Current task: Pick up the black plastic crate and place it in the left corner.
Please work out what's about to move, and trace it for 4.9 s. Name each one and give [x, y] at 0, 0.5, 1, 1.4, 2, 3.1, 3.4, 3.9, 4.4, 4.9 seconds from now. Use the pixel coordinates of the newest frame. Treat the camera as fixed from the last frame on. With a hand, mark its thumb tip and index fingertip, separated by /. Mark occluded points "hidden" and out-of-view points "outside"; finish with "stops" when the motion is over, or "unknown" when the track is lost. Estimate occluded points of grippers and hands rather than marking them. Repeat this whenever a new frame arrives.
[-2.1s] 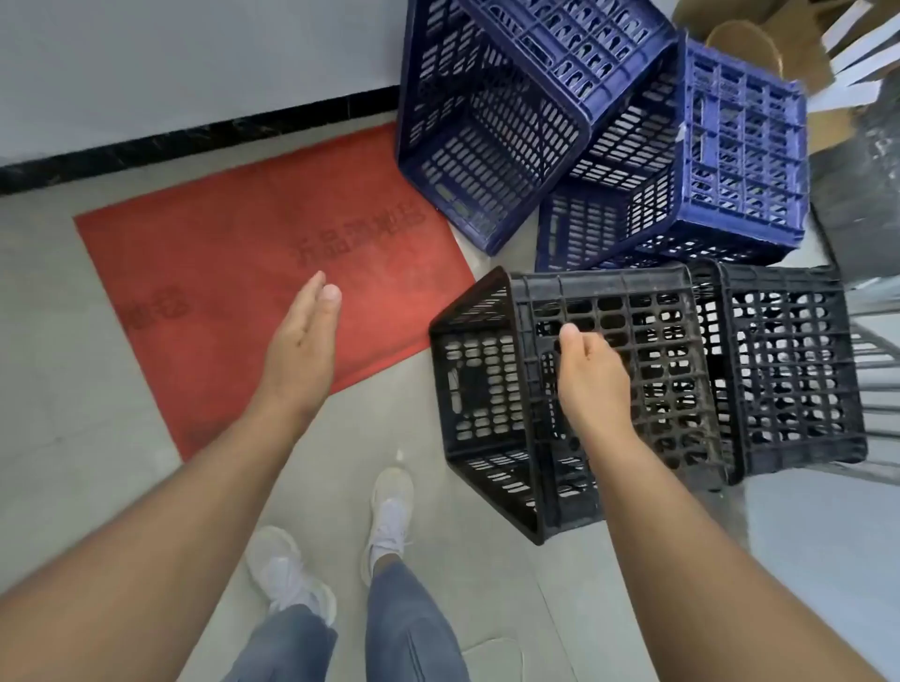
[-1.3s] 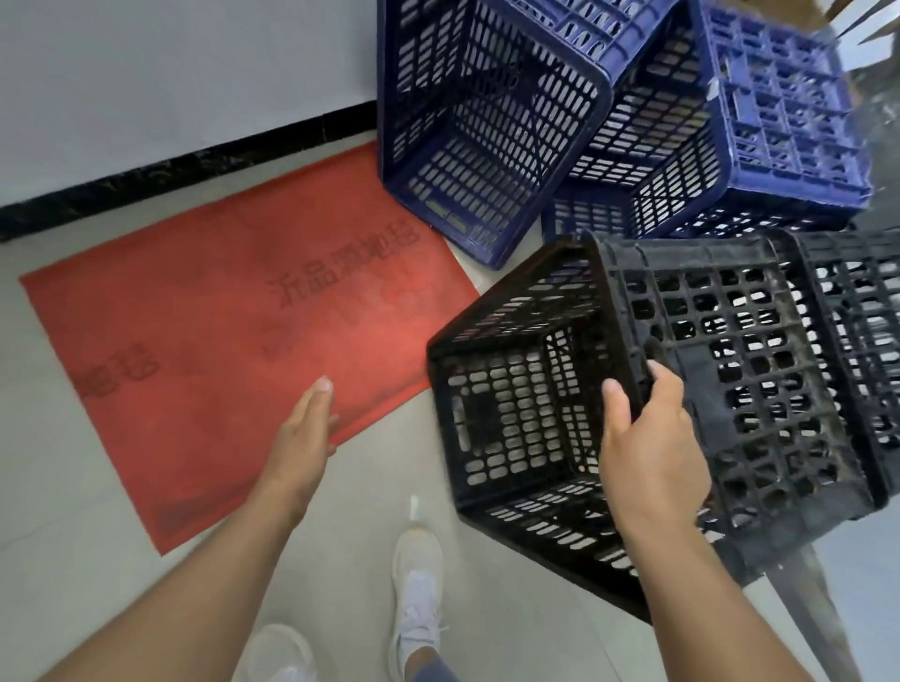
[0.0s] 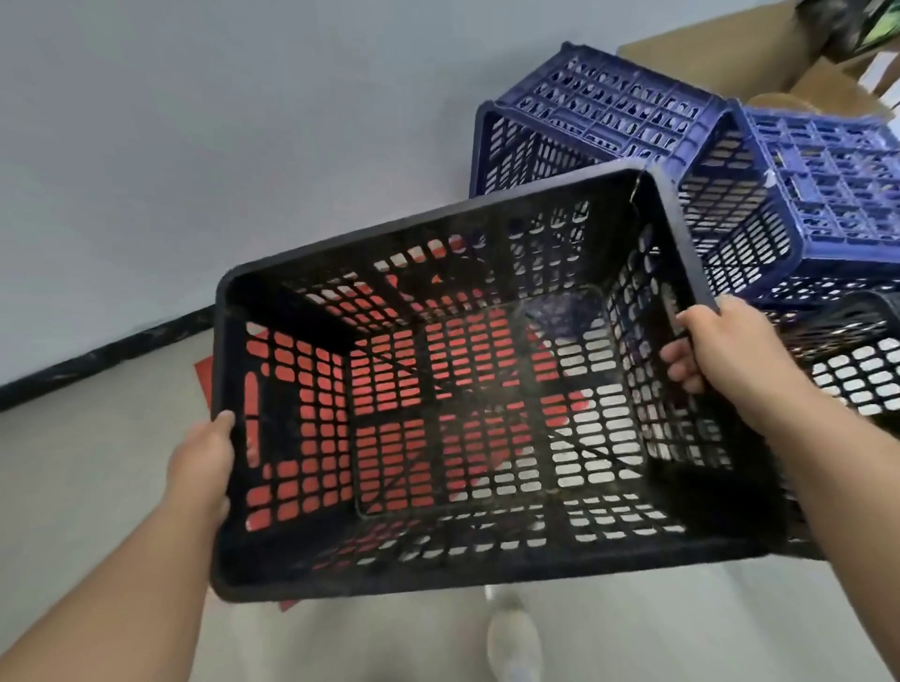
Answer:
black plastic crate: [485, 394] [336, 451] outside outside outside outside outside outside stops
left hand: [228, 411]/[250, 422] [41, 531]/[64, 531] outside outside outside outside outside outside outside outside
right hand: [681, 311]/[679, 322] [520, 303]/[513, 313] [184, 354]/[185, 359] outside outside outside outside outside outside outside

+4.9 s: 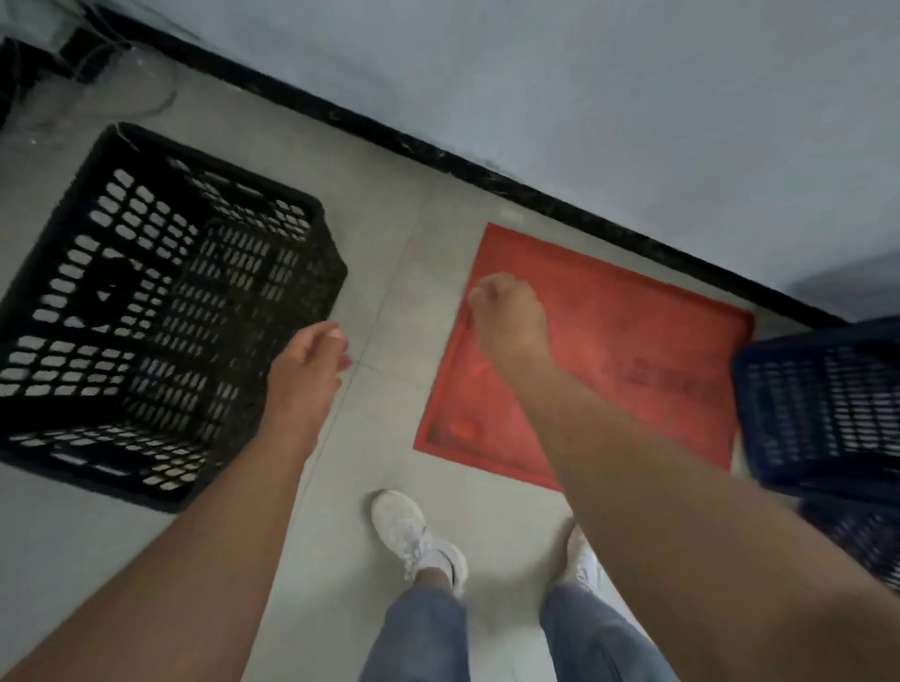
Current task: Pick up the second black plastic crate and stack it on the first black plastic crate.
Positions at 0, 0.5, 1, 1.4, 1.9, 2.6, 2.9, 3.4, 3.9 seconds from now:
black plastic crate: hidden outside outside outside outside outside outside [780, 673] [677, 537]
left hand: [335, 331]/[340, 318] [668, 446]/[666, 430] [888, 565]/[882, 549] outside outside outside outside [727, 554]/[669, 538] [639, 442]/[628, 460]
right hand: [484, 289]/[475, 296] [859, 482]/[835, 467] outside outside outside outside outside outside outside

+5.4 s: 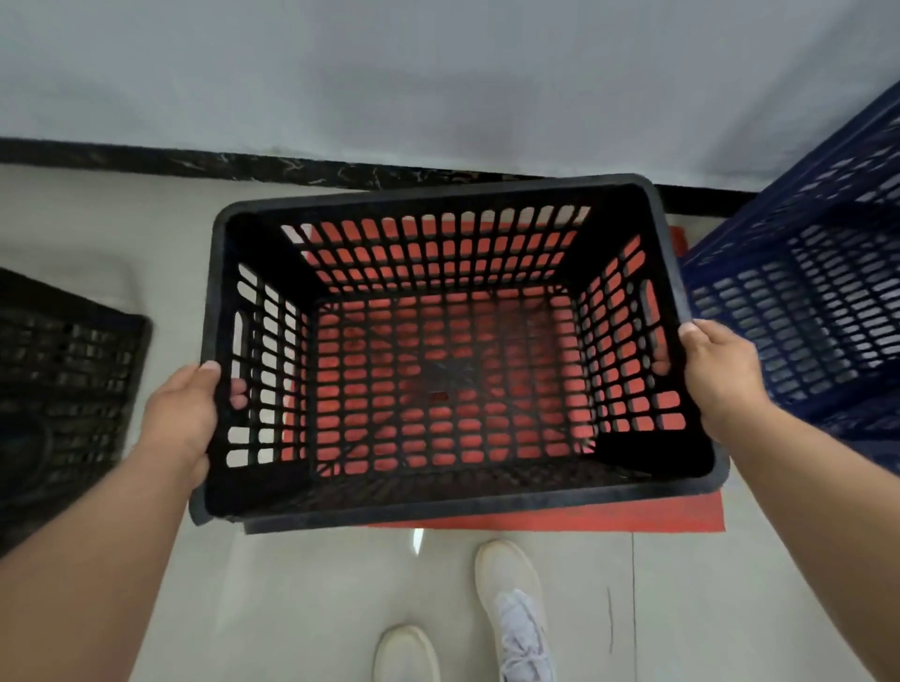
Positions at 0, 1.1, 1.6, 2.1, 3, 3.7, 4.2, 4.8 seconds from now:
black plastic crate: [453, 359] outside outside outside outside outside outside outside
right hand: [686, 326]/[657, 335] outside outside outside outside outside outside outside

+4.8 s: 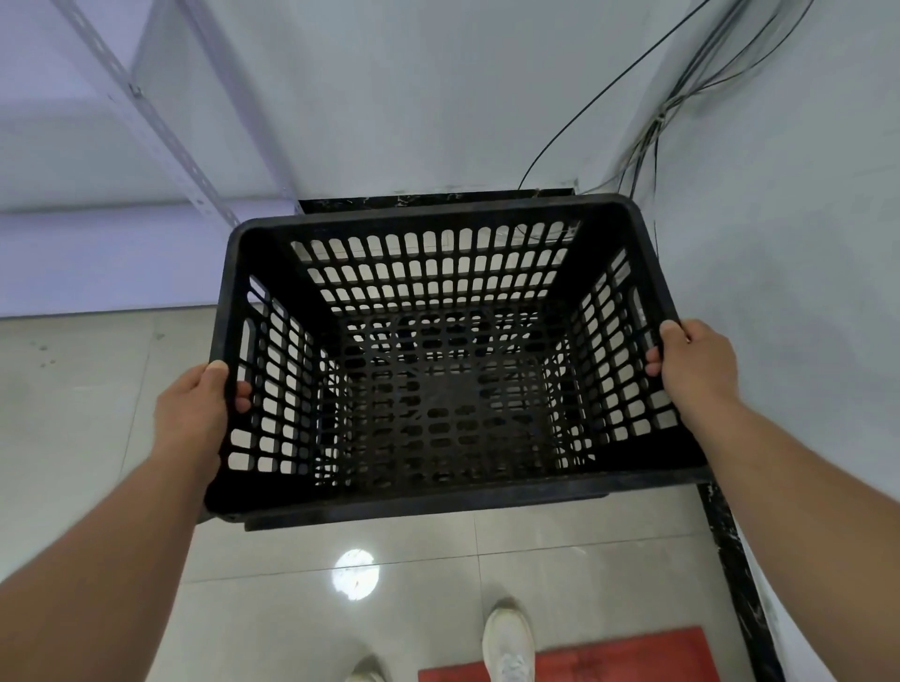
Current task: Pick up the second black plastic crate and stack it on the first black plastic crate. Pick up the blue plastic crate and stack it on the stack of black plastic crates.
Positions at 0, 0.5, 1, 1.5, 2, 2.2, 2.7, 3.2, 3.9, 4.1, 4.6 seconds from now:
left hand: [222, 364]/[243, 371] [224, 362]/[242, 371] [224, 363]/[244, 370] [218, 361]/[242, 371] [269, 346]/[263, 318] [333, 409]/[347, 391] outside outside outside outside outside
right hand: [673, 322]/[654, 331] [669, 318]/[654, 337] [670, 320]/[655, 338] [662, 328]/[676, 334] [590, 350]/[614, 327] [626, 427]/[625, 412] outside unknown

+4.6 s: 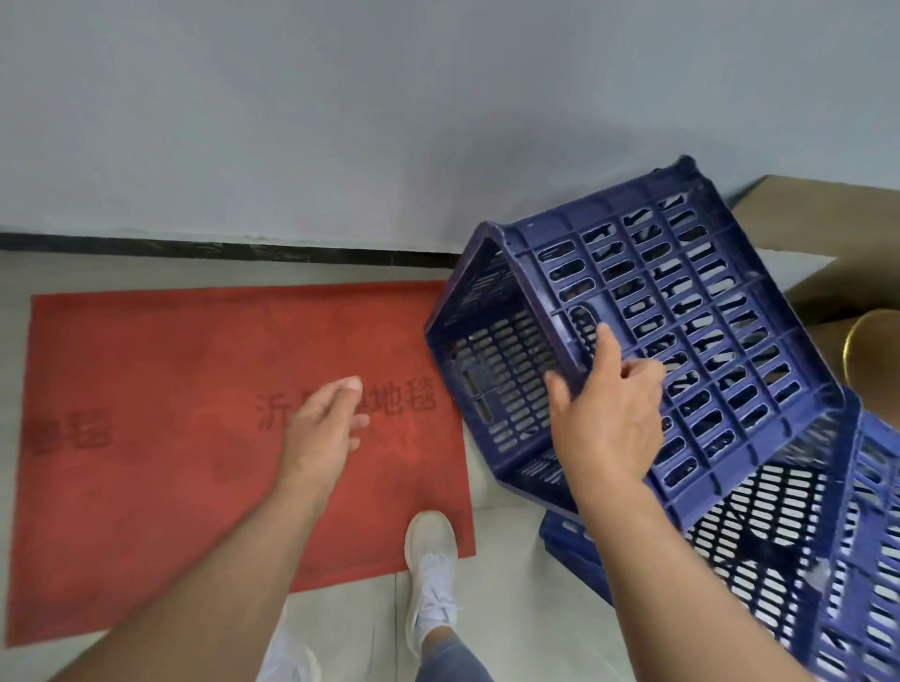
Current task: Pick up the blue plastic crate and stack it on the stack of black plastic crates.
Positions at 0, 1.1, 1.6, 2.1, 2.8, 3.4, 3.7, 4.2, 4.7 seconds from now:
blue plastic crate: [626, 352] [491, 365] [378, 372] [266, 406] [258, 405] [162, 442] outside hidden hidden
left hand: [349, 382]/[358, 374] [251, 353]/[266, 392] [106, 364]/[128, 380] [16, 391]/[28, 395] [13, 409]/[48, 404] outside unknown
right hand: [550, 368]/[605, 320] [631, 256]/[632, 286] [566, 280]/[554, 312] [443, 358]/[432, 367] [429, 377]/[420, 384] [388, 331]/[377, 352] [117, 204]/[133, 256] unknown

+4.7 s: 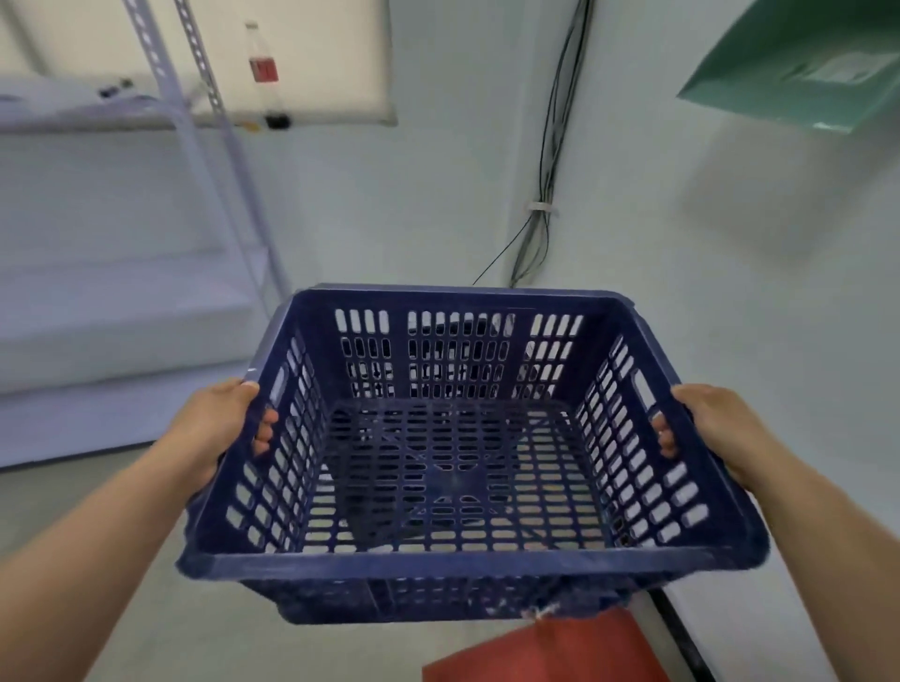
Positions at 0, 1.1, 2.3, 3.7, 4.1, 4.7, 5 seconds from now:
blue plastic crate: [464, 450] [420, 300] [420, 305] [412, 313] [414, 316] [406, 317] [406, 317]
left hand: [252, 384]/[274, 401] [279, 281]/[292, 291] [287, 294]/[300, 304] [288, 291]/[295, 301] [287, 294]/[295, 307] [321, 264]/[312, 262] [379, 266]/[374, 262]
right hand: [672, 392]/[659, 418] [530, 251]/[524, 268] [520, 260]/[515, 274] [516, 266]/[510, 280] [517, 267]/[512, 280] [509, 255]/[515, 249] [521, 271]/[526, 274]

